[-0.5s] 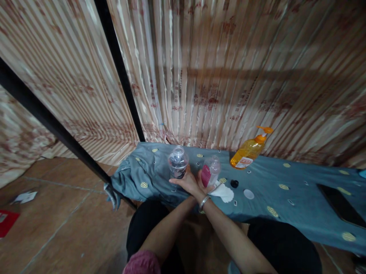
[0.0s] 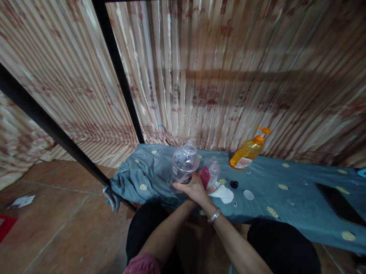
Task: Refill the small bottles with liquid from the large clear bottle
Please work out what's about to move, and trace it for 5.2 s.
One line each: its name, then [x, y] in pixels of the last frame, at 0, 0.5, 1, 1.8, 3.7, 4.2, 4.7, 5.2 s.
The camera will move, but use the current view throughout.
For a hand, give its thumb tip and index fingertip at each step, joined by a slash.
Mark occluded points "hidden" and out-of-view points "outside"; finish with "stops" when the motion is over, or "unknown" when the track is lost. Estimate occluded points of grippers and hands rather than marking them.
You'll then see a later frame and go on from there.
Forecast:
large clear bottle with orange and silver label: [184, 167] [234, 208] [245, 221] [251, 225] [269, 171] [251, 175] [254, 189] [257, 193]
small clear bottle with pink label: hidden [208, 172] [208, 172] [225, 184] [225, 184] [213, 168] stops
right hand: [178, 176]/[180, 173] [218, 223]/[222, 216] [230, 235]/[233, 229] [288, 260]/[248, 235] [286, 201]/[253, 186] [272, 189]/[258, 184] [275, 201]/[263, 194] [279, 206]/[271, 197]

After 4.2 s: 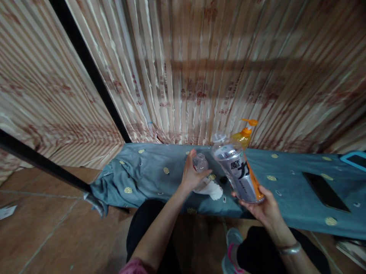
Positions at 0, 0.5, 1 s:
large clear bottle with orange and silver label: [237, 171] [241, 186] [244, 188]
left hand: [212, 171]/[196, 150] [209, 172]/[201, 155] [209, 173]/[202, 155]
right hand: [258, 185]/[245, 180] [261, 197]/[250, 189] [265, 201]/[258, 192]

